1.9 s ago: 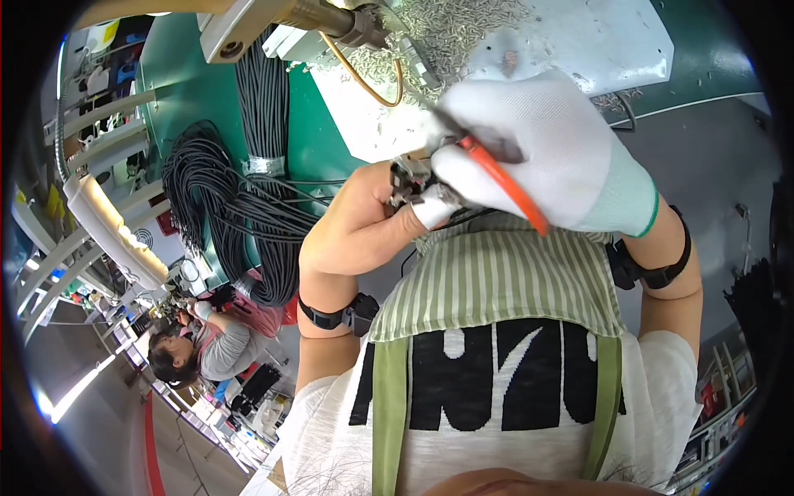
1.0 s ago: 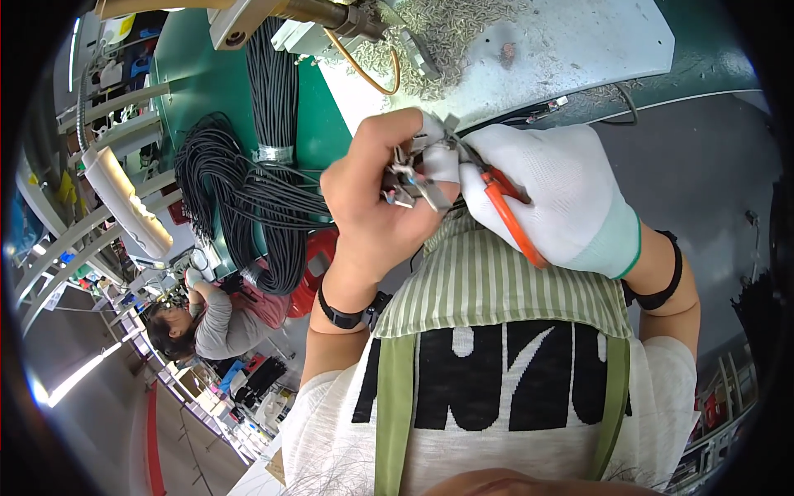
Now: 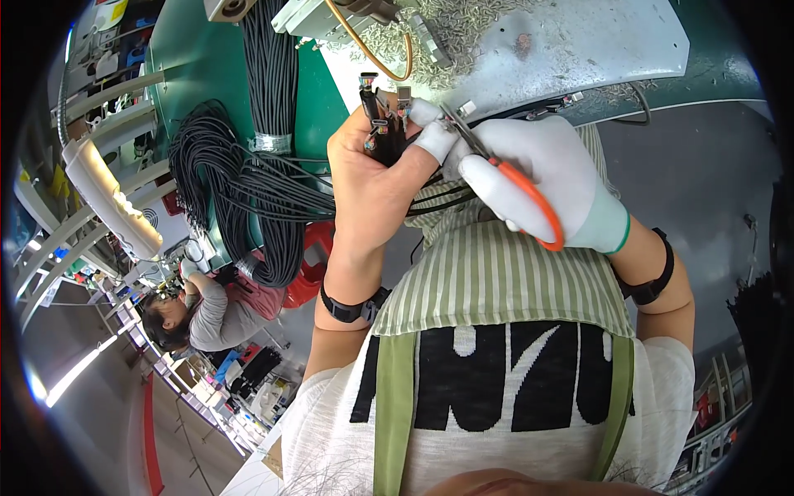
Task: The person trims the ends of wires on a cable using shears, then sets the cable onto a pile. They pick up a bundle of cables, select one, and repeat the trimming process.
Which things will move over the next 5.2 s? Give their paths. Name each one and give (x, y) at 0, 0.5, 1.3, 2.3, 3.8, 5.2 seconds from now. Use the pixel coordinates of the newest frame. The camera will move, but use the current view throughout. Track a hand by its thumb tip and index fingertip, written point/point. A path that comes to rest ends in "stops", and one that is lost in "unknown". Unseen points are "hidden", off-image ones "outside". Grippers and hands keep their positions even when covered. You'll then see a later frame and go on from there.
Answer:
orange-handled shears: (502, 170) (478, 25) (472, 27) (513, 94) (536, 82) (487, 27)
bunch of black cables with connectors: (388, 139) (387, 126) (390, 140) (402, 158) (379, 160) (386, 123)
left hand: (441, 128)/(431, 119) (404, 51)/(395, 68) (405, 61)/(405, 52) (447, 154)/(438, 113) (396, 97)/(393, 92) (380, 66)/(390, 76)
right hand: (474, 175)/(497, 182) (440, 29)/(466, 45) (438, 42)/(464, 64) (484, 129)/(496, 142) (497, 88)/(521, 106) (458, 35)/(495, 62)

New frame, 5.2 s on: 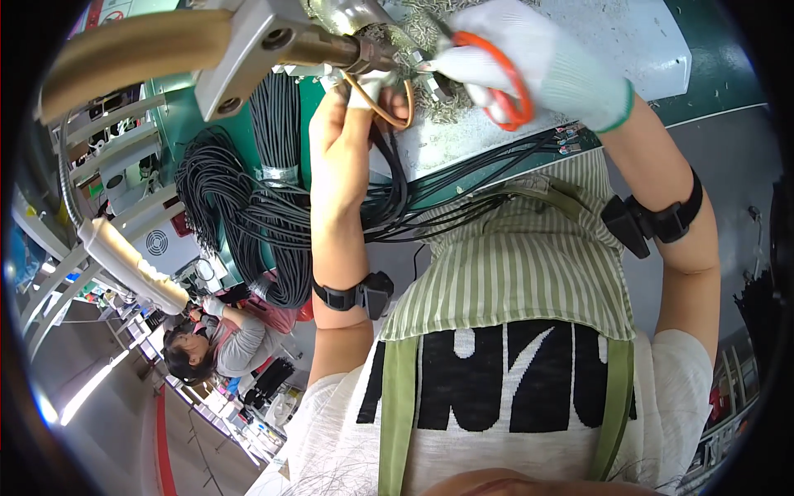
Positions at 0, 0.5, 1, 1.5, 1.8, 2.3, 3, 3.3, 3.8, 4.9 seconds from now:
orange-handled shears: (478, 50) (501, 127) (493, 190) (498, 193) (482, 188) (482, 57) (461, 49) (461, 48) (458, 41) (562, 191)
bunch of black cables with connectors: (386, 146) (422, 169) (396, 164) (398, 174) (390, 168) (395, 158) (387, 154) (387, 156) (393, 151) (466, 193)
left hand: (377, 91)/(387, 99) (453, 185)/(455, 164) (434, 159)/(413, 140) (437, 163)/(417, 140) (437, 158)/(421, 145) (387, 81)/(390, 90) (401, 82)/(395, 82) (401, 83)/(396, 80) (390, 78)/(395, 85) (477, 190)/(482, 154)
right hand: (450, 61)/(488, 83) (472, 145)/(490, 140) (492, 158)/(495, 142) (472, 197)/(488, 187) (470, 172)/(480, 161) (451, 60)/(477, 77) (424, 61)/(444, 87) (425, 61)/(443, 88) (426, 59)/(454, 84) (539, 183)/(549, 176)

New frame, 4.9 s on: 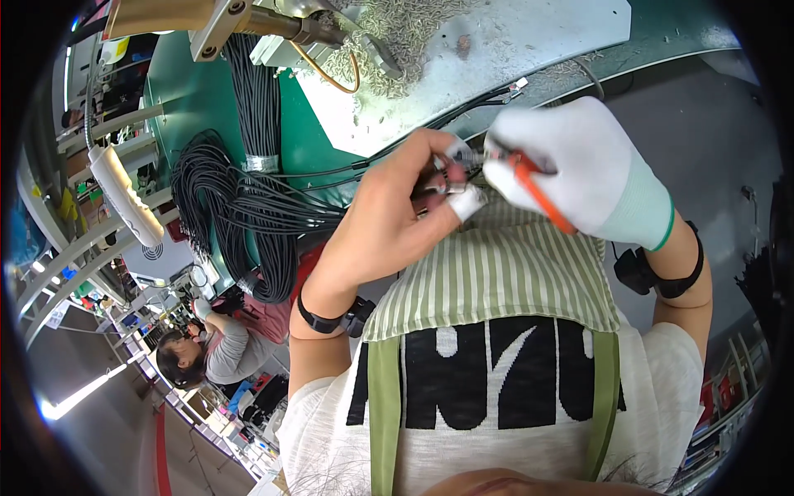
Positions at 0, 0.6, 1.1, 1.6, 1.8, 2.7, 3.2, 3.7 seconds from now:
orange-handled shears: (524, 171) (490, 173) (464, 199) (476, 192) (463, 184) (443, 57) (429, 47) (427, 49)
bunch of black cables with connectors: (434, 184) (403, 196) (373, 181) (377, 177) (377, 169) (375, 153) (360, 151) (372, 166)
left hand: (446, 182)/(448, 146) (442, 200)/(444, 166) (411, 157)/(395, 138) (416, 160)/(398, 140) (406, 151)/(398, 139) (370, 82)/(370, 81) (380, 81)/(377, 74) (389, 91)/(377, 76)
right hand: (498, 164)/(511, 159) (467, 188)/(465, 162) (452, 179)/(452, 157) (448, 196)/(457, 183) (451, 171)/(458, 159) (418, 58)/(430, 70) (397, 63)/(430, 80) (397, 65)/(429, 77)

